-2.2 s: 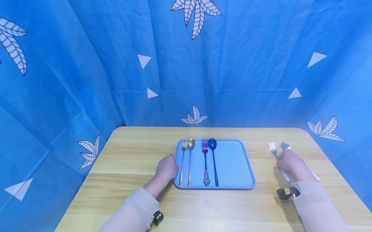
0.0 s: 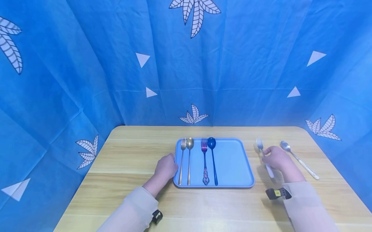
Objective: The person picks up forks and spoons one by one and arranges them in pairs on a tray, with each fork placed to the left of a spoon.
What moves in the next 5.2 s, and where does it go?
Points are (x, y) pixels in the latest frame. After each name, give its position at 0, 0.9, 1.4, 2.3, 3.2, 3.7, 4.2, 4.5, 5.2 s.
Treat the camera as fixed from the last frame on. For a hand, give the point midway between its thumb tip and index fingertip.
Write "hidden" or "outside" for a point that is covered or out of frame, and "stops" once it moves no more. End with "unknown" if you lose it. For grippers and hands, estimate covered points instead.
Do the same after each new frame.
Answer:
white-handled silver fork: (265, 159) (257, 159) (251, 159) (242, 159) (236, 160) (234, 161) stops
right hand: (264, 156) (255, 156) (249, 157) (241, 159) (235, 160) (233, 161) stops

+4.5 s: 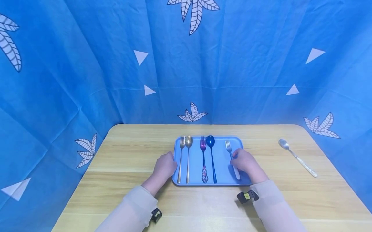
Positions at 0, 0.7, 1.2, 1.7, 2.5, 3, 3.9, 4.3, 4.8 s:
right hand: (231, 160) (231, 160) (231, 161) (230, 161) (231, 161) (236, 158) (256, 153) (264, 152) (272, 150)

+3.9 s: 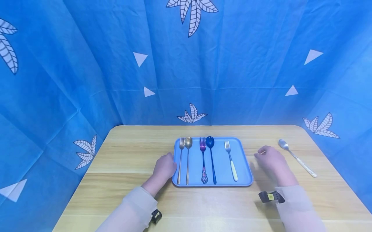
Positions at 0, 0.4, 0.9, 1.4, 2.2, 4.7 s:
white-handled silver spoon: (297, 159) (297, 159) (297, 159) (297, 159) (297, 159) (288, 162)
right hand: (256, 154) (263, 152) (272, 151) (281, 148) (290, 150) (285, 164)

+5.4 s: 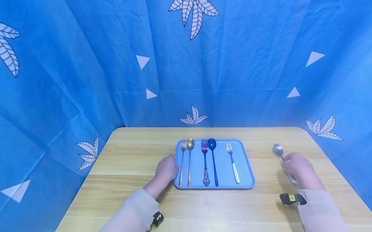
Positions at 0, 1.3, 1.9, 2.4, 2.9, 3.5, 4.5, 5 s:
white-handled silver spoon: hidden (267, 159) (259, 160) (253, 161) (248, 161) (244, 161) (241, 161) (240, 161)

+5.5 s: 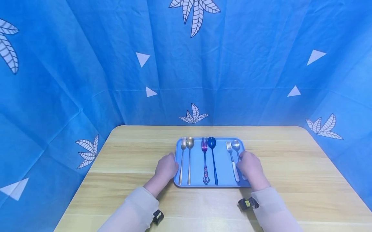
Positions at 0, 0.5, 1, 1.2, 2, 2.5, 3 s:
right hand: (239, 162) (240, 159) (248, 156) (248, 157) (248, 161) stops

